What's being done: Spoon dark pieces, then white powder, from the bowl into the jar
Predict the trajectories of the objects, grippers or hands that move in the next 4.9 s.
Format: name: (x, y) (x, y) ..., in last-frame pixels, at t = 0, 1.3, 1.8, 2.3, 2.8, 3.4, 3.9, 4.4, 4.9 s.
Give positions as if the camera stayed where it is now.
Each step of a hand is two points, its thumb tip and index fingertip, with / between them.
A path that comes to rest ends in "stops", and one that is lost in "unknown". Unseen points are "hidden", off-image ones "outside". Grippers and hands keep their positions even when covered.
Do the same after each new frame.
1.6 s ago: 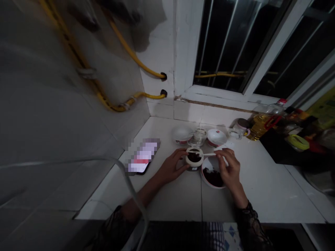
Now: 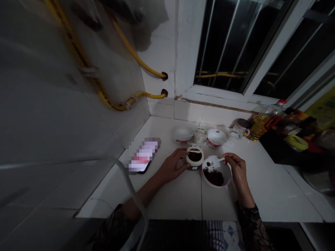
small white plastic spoon: (216, 161) (213, 164) (215, 165) (217, 163) (205, 153) (214, 160) (213, 165) (218, 160) (205, 153)
right hand: (225, 156)/(223, 157) (219, 160)/(215, 162) (223, 158)/(221, 160) (225, 157)/(223, 157) (213, 154)/(207, 154) (221, 157)/(216, 158) (219, 156)/(216, 159) (224, 154)/(222, 154) (217, 153)/(213, 153)

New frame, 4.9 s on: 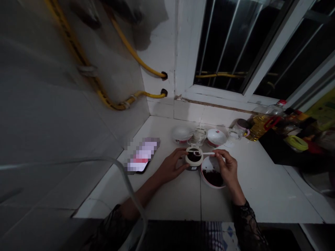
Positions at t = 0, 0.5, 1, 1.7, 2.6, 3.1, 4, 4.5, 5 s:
small white plastic spoon: (205, 153) (216, 158) (212, 166) (216, 162) (201, 154) (216, 162) (216, 165) (215, 153) (217, 155)
right hand: (217, 153)/(213, 153) (226, 155)/(221, 156) (218, 159)/(214, 161) (224, 156)/(222, 157) (211, 158)/(202, 157) (225, 156)/(220, 157) (224, 158)/(221, 160) (224, 150)/(222, 151) (228, 152)/(223, 153)

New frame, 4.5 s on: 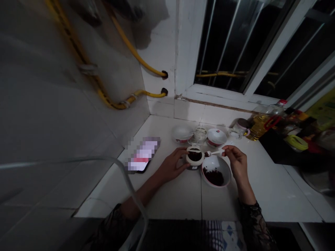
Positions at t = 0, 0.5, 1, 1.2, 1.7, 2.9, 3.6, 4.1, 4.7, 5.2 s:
small white plastic spoon: (215, 153) (218, 155) (212, 166) (213, 167) (217, 164) (215, 160) (217, 163) (214, 155) (216, 158) (212, 166)
right hand: (225, 149)/(222, 150) (229, 152)/(224, 152) (218, 160)/(214, 162) (221, 159)/(217, 161) (224, 157)/(222, 159) (222, 158)/(217, 158) (224, 156)/(222, 158) (224, 150)/(221, 150) (227, 154)/(222, 155) (218, 160)/(213, 163)

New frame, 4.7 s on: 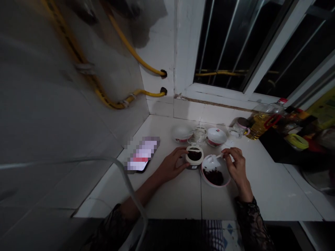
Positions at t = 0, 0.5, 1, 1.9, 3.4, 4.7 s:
small white plastic spoon: (216, 157) (212, 165) (216, 164) (215, 154) (217, 163) (215, 157)
right hand: (226, 153)/(222, 154) (218, 160)/(213, 162) (223, 156)/(221, 158) (226, 149)/(223, 150) (225, 156)/(221, 159) (225, 149)/(220, 150)

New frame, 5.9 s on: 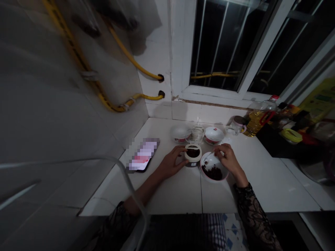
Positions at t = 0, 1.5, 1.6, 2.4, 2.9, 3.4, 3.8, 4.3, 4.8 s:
small white plastic spoon: (211, 158) (202, 150) (203, 149) (211, 162) (213, 159) (211, 148) (203, 149) (213, 153) (210, 162)
right hand: (215, 152)/(211, 153) (211, 149)/(205, 150) (214, 149)/(208, 150) (214, 156)/(209, 159) (219, 151)/(217, 152) (219, 143)/(216, 144) (214, 151)/(207, 150) (222, 148)/(219, 151) (215, 156)/(211, 160)

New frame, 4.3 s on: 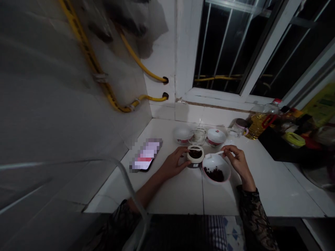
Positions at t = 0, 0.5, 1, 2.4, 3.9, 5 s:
small white plastic spoon: (215, 154) (212, 164) (216, 161) (212, 161) (205, 151) (216, 161)
right hand: (224, 149)/(221, 152) (217, 158)/(213, 162) (222, 154)/(220, 155) (219, 156)/(214, 158) (216, 154)/(210, 153) (222, 154)/(220, 156)

